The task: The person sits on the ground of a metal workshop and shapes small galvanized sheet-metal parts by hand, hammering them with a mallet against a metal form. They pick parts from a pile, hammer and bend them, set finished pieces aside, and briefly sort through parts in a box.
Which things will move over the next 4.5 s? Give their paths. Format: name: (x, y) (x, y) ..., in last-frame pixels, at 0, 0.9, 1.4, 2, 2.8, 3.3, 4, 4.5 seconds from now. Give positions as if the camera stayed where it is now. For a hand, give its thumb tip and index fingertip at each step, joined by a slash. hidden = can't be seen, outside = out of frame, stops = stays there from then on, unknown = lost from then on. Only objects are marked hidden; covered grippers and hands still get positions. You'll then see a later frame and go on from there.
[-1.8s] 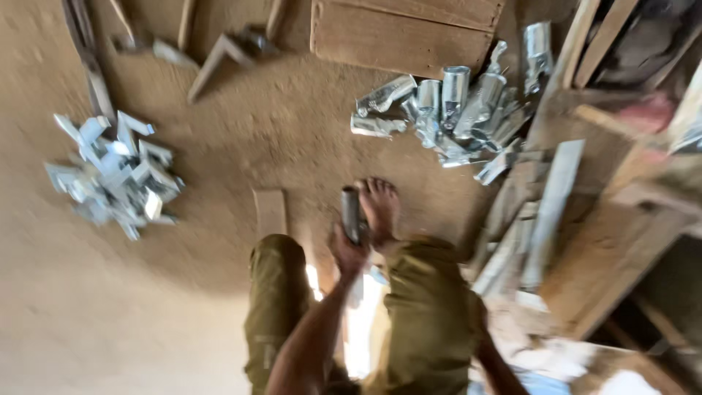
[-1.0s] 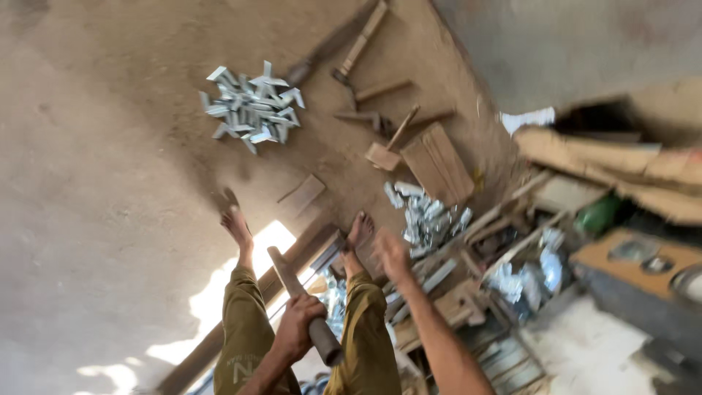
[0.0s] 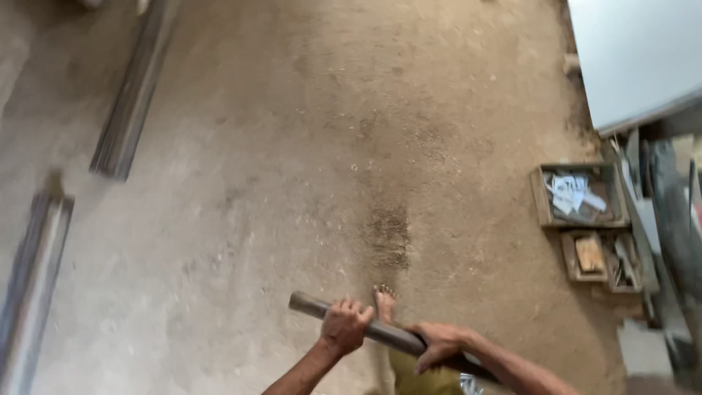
long steel pipe: (389, 335) (299, 3) outside outside outside hidden hidden hidden
left hand: (361, 325)/(367, 312) (263, 14)/(260, 7) outside outside outside outside outside outside
right hand: (419, 366)/(403, 334) (314, 1)/(315, 2) outside outside outside outside outside outside

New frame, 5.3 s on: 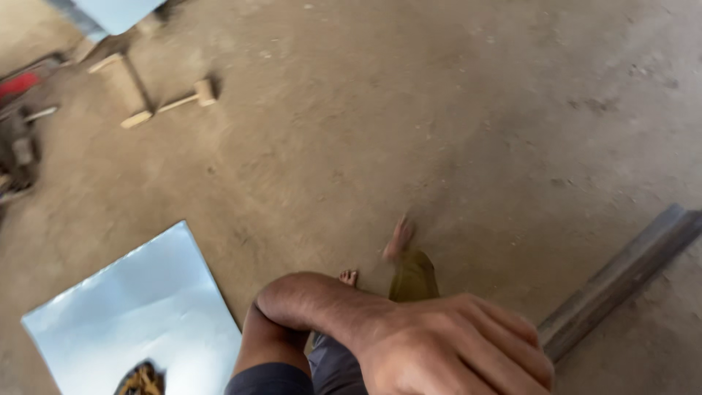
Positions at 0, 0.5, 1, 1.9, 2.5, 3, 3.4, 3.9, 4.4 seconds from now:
right hand: (454, 284)/(451, 279) (573, 92)/(567, 97) outside outside outside outside outside outside outside

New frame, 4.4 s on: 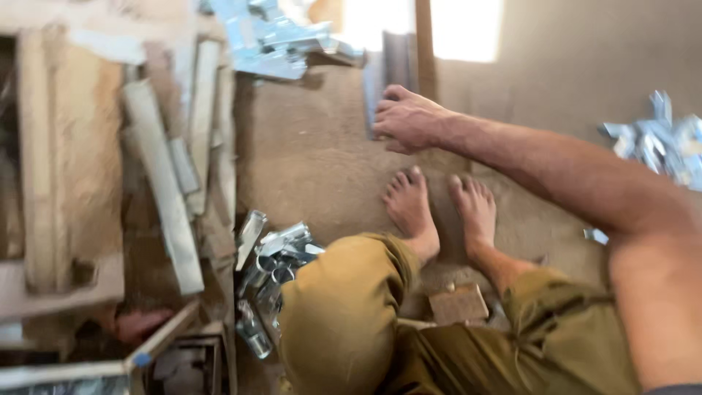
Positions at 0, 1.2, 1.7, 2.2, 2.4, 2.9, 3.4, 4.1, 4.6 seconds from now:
galvanized tubular socket part: hidden (368, 246) (343, 253) (343, 253) (326, 238) (291, 196) (282, 204) (267, 187) (236, 238)
left hand: (300, 317)/(274, 319) (386, 259)/(401, 240) (334, 245)/(320, 231) (276, 242)/(259, 210) (363, 212)/(370, 188) (317, 224)/(284, 204) (246, 268)/(218, 265) (373, 247)/(364, 232) (350, 268)/(350, 256)
right hand: (387, 151)/(390, 138) (420, 211)/(417, 185) (422, 182)/(404, 170) (408, 185)/(412, 173) (423, 182)/(410, 158) (388, 247)/(372, 218) (391, 183)/(376, 156) (294, 191)/(270, 159) (281, 237)/(252, 200)

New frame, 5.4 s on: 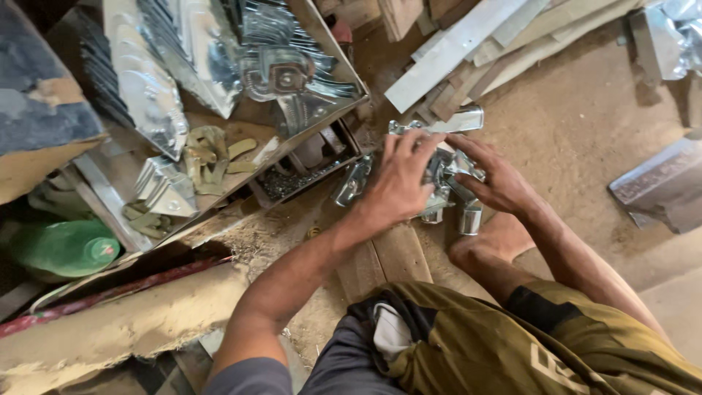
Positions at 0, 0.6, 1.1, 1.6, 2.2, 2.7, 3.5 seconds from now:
small box of rivets and dies: (305, 165) (324, 156) (313, 164) (377, 250) outside outside outside
small flat wooden board: (684, 300) (684, 300) (684, 300) (684, 300) (684, 300) (618, 375) (585, 387)
left hand: (431, 185)/(447, 129) (331, 197)/(305, 129) (318, 200)/(307, 138) (370, 283)/(393, 213) (669, 277)/outside (669, 313)/outside (641, 295)/(679, 274)
right hand: (454, 178)/(449, 133) (450, 175)/(461, 120) (505, 180)/(519, 141) (564, 207)/(579, 167) outside (606, 359)/(650, 386) (626, 319)/(646, 324)

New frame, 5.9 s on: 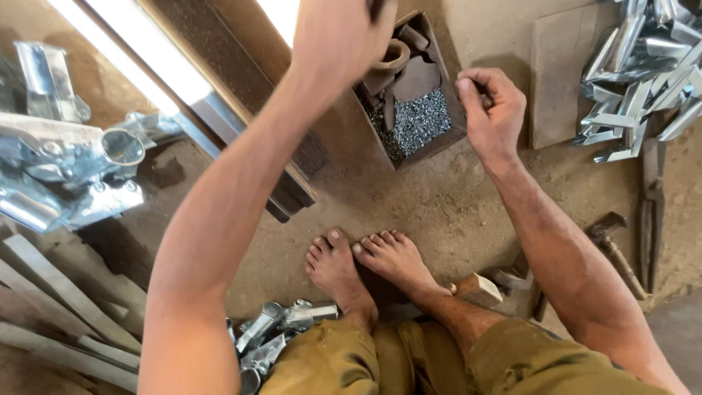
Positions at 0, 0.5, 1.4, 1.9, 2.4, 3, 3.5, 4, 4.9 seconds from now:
small box of rivets and dies: (411, 93) (411, 93) (370, 98) (348, 161) stops
left hand: (386, 14)/(360, 49) (381, 194)/(377, 182) (333, 215)/(318, 212) (296, 338)/(290, 324) (320, 286)/(313, 276) outside (225, 375)/(185, 384) (129, 292)/(71, 297) (120, 298)/(61, 296)
right hand: (463, 81)/(462, 77) (412, 159)/(432, 124) (407, 121)/(419, 114) (411, 114)/(421, 104) (407, 108)/(416, 96) (398, 110)/(404, 97) (392, 115)/(402, 100) (171, 79)/(156, 56) outside

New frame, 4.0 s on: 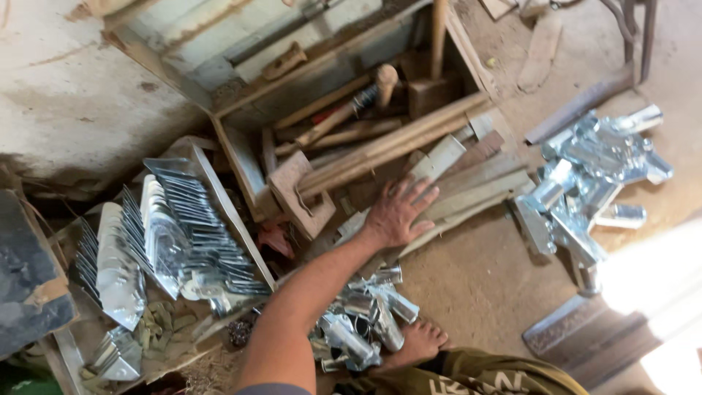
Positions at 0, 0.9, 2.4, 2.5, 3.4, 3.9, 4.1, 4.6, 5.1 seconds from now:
small wooden-handled hammer: (340, 115) (348, 119) outside outside outside stops
galvanized tubular socket part: hidden hidden hidden hidden (534, 195) (486, 350) (487, 353) (481, 355) (447, 380)
left hand: (433, 226)/(435, 188) (440, 228)/(446, 189) (428, 225)/(436, 190) (427, 224)/(433, 190) (505, 229)/(536, 226) (465, 354)/(497, 337) (467, 368)/(500, 350) (494, 327)/(514, 338) (471, 357)/(486, 374)
right hand: (650, 333)/(669, 331) (389, 83)/(396, 71) outside outside outside outside outside outside (527, 390)/outside

